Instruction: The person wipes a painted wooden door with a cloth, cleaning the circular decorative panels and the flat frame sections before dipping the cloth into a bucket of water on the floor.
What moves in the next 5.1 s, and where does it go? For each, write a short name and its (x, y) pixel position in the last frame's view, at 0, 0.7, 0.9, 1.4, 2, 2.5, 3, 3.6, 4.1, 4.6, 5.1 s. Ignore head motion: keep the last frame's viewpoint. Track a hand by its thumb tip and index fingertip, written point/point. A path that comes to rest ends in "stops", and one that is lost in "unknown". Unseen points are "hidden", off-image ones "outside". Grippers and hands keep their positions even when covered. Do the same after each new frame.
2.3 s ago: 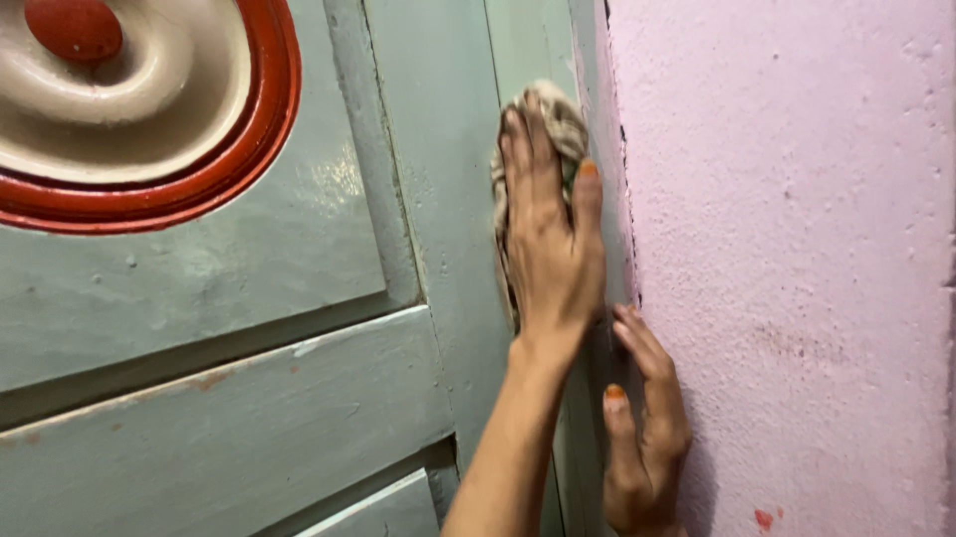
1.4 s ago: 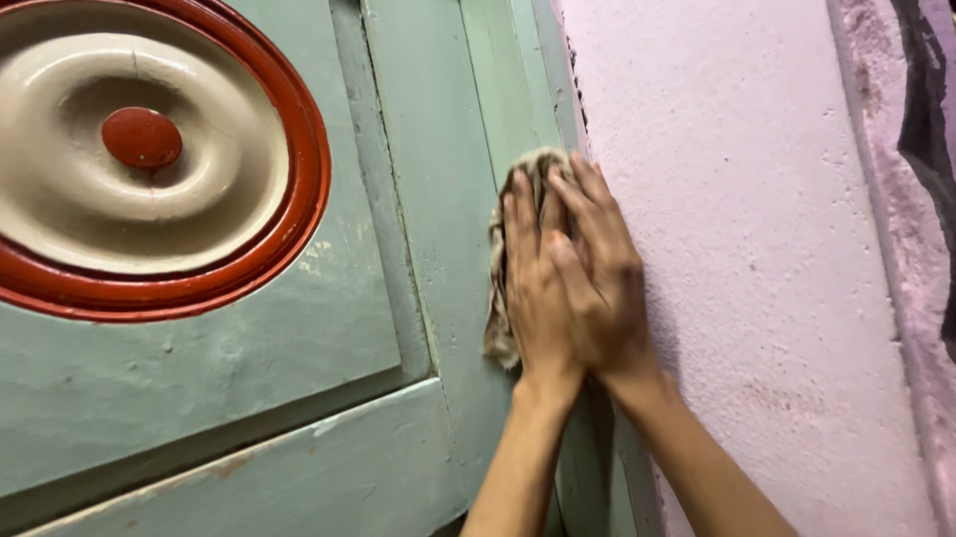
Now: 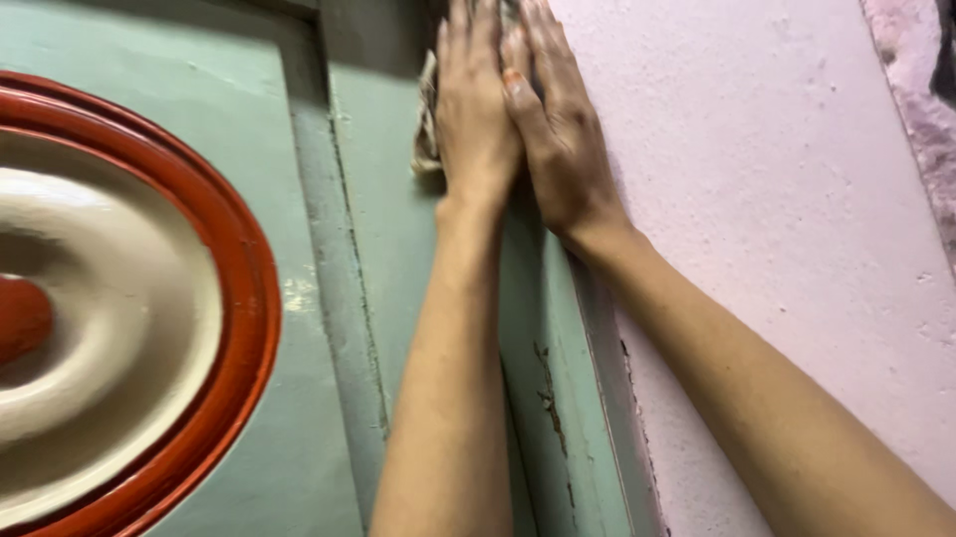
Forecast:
beige patterned cleaning cloth: (460, 67) (435, 60) (440, 80) (511, 171) (529, 287) (486, 248) (518, 265) (599, 420) (532, 326) (572, 387) outside
left hand: (515, 39)/outside outside/(479, 3) (521, 16)/(492, 17) (575, 175)/(533, 109) (599, 302)/(554, 226) (559, 191)/(532, 173) (573, 264)/(564, 191) (680, 427)/(649, 336) (595, 314)/(583, 254) (634, 398)/(622, 320) outside
right hand: (512, 84)/(531, 6) (534, 98)/(543, 34) (554, 108)/(557, 41) (612, 212)/(598, 132) (603, 378)/(579, 266) (594, 211)/(562, 172) (614, 313)/(583, 251) outside/(682, 421) (611, 390)/(598, 276) (670, 506)/(640, 369) outside

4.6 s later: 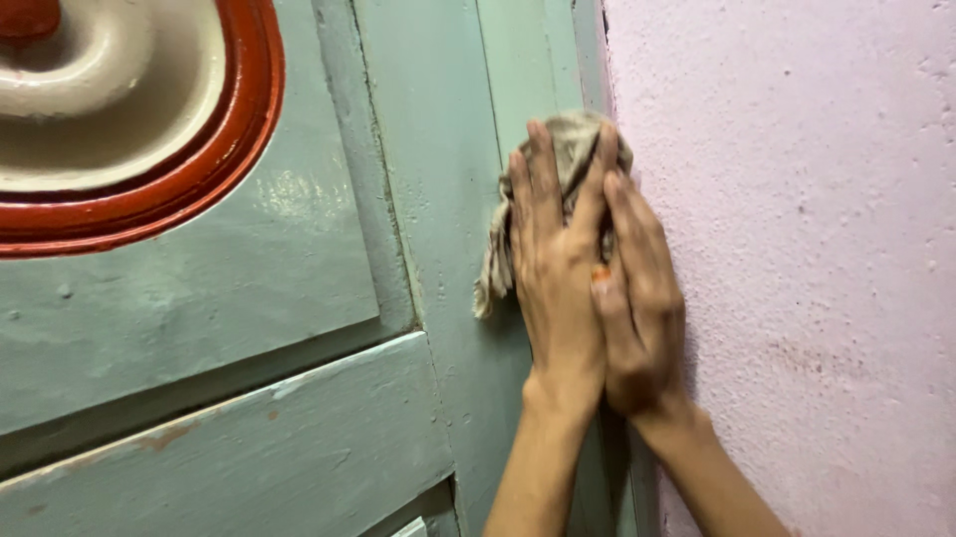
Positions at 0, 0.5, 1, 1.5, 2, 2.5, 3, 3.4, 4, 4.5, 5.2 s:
beige patterned cleaning cloth: (556, 194) (581, 357) (552, 233) (554, 283) (575, 429) (552, 309) (567, 436) (572, 458) (551, 385) (573, 513) (569, 445)
left hand: (602, 214)/(607, 143) (636, 372)/(631, 304) (603, 234)/(598, 169) (598, 293)/(595, 237) (623, 440)/(611, 382) (611, 313)/(589, 247) (630, 462)/(598, 398) (630, 464)/(598, 401) (605, 403)/(584, 350) outside/(606, 483) (635, 488)/(602, 421)
right hand: (607, 270)/(611, 184) (637, 458)/(641, 357) (602, 295)/(610, 205) (601, 352)/(602, 270) unknown

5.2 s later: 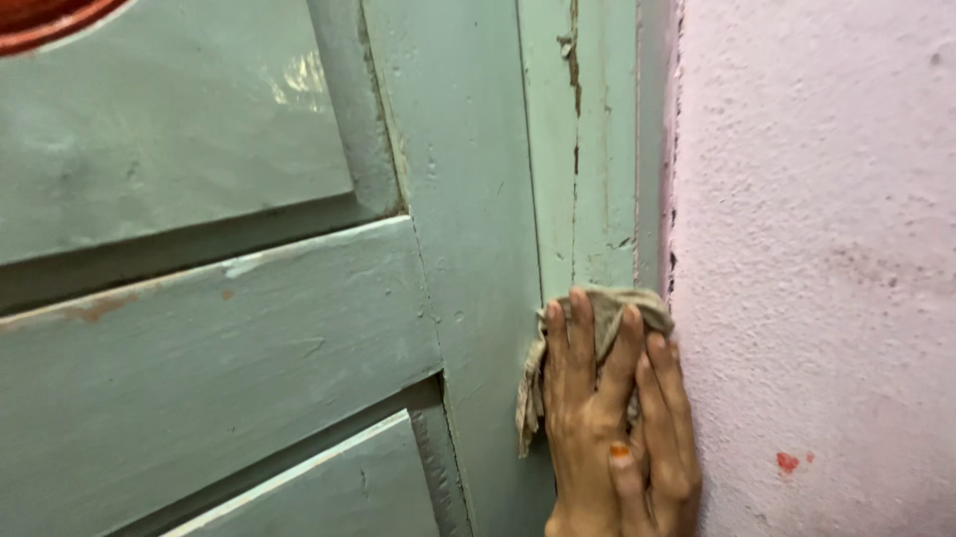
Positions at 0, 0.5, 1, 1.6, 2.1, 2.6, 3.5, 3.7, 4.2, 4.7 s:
beige patterned cleaning cloth: (595, 351) (589, 497) outside outside outside outside outside outside outside outside
left hand: (662, 400)/(636, 329) (638, 532)/(607, 463) outside outside outside outside outside outside outside outside
right hand: (626, 418)/(660, 336) outside/(640, 468) outside outside outside outside outside outside outside outside

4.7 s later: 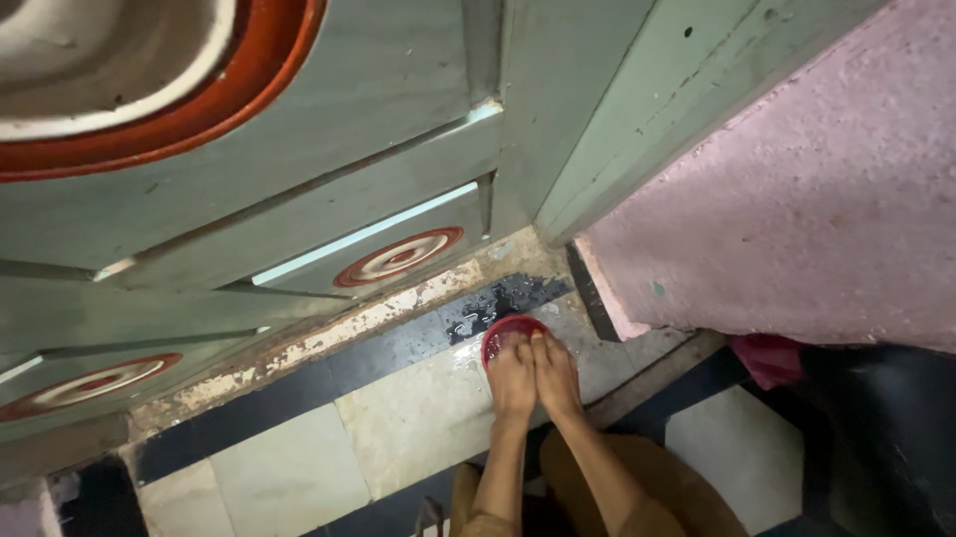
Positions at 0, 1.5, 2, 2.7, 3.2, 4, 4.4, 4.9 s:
beige patterned cleaning cloth: (526, 346) (559, 333) (619, 246) outside outside hidden hidden hidden
left hand: (522, 336)/(522, 334) (540, 299)/(546, 305) (609, 239)/(590, 237) outside outside unknown
right hand: (539, 338)/(534, 338) (560, 303)/(550, 311) (647, 223)/(643, 230) outside unknown

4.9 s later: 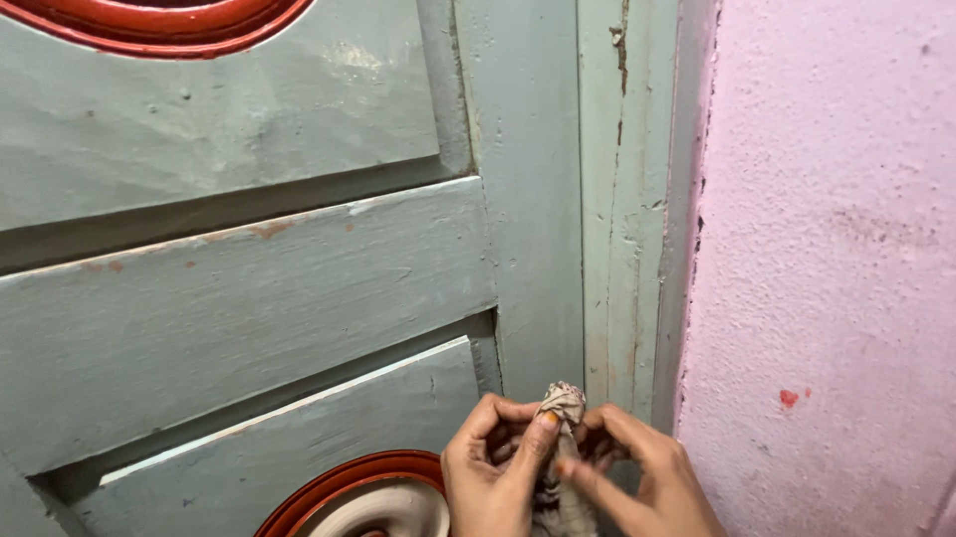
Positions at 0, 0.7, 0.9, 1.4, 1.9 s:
beige patterned cleaning cloth: (562, 455) (609, 440) (604, 440) (636, 332) (667, 241)
left hand: (542, 416)/(537, 419) (472, 420)/(470, 415) (459, 421)/(455, 410) (582, 324)/(560, 310) (662, 231)/(633, 207)
right hand: (571, 473)/(579, 445) (696, 360)/(689, 350) (685, 357)/(686, 356) (726, 317)/(725, 312) (720, 272)/(737, 261)

